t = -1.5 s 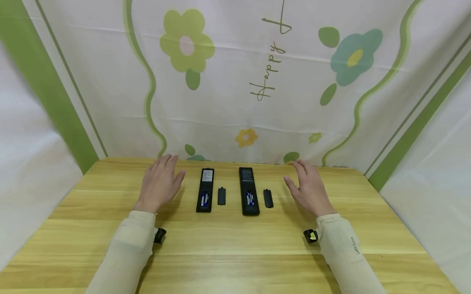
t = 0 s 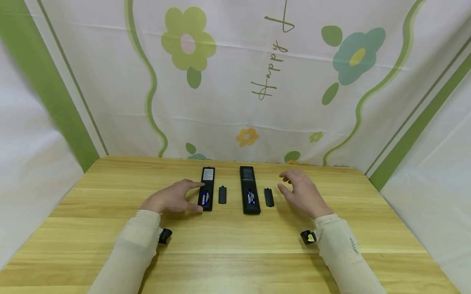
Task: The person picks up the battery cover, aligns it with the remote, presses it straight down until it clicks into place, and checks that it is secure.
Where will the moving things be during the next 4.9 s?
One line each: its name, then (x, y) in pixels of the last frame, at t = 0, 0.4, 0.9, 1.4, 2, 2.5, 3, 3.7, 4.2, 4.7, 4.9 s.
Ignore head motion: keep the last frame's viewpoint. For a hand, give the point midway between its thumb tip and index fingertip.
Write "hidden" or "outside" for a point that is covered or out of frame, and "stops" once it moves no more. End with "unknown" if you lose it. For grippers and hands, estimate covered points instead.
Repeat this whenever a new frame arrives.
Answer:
right hand: (279, 183) (272, 187) (249, 194) (229, 197) (217, 196) (217, 197) (218, 196) (218, 194) (218, 188) (217, 185) (216, 184)

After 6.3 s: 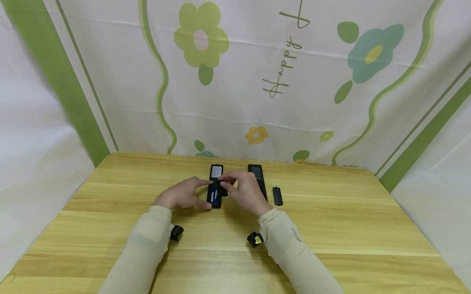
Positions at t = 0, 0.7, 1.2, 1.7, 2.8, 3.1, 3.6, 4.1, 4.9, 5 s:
black battery cover: (222, 189) (215, 194) stops
right hand: (219, 183) (214, 187) (213, 188) (214, 188) (213, 191) (213, 192) (213, 193) (214, 194) (214, 198) (214, 199)

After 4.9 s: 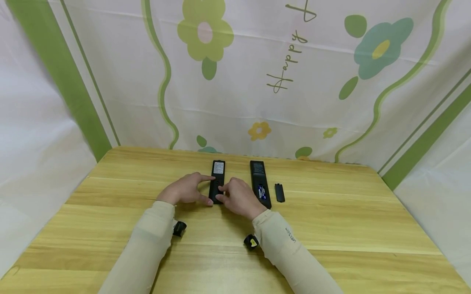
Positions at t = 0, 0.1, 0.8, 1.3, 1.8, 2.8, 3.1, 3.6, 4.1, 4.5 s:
right hand: (216, 195) (216, 195) (220, 192) (231, 193) (257, 191) (280, 185) (282, 187) (279, 191) (279, 193) (280, 188)

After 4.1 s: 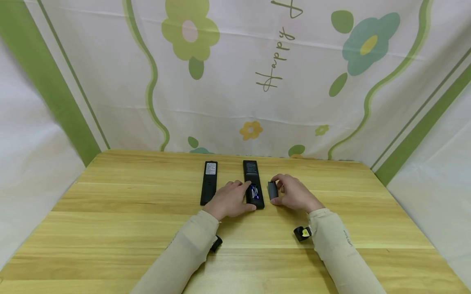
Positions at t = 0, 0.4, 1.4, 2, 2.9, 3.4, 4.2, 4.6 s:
black battery cover: (273, 191) (273, 191) (256, 189) (254, 191) stops
right hand: (272, 193) (273, 187) (259, 183) (257, 185) (256, 188) (255, 190) stops

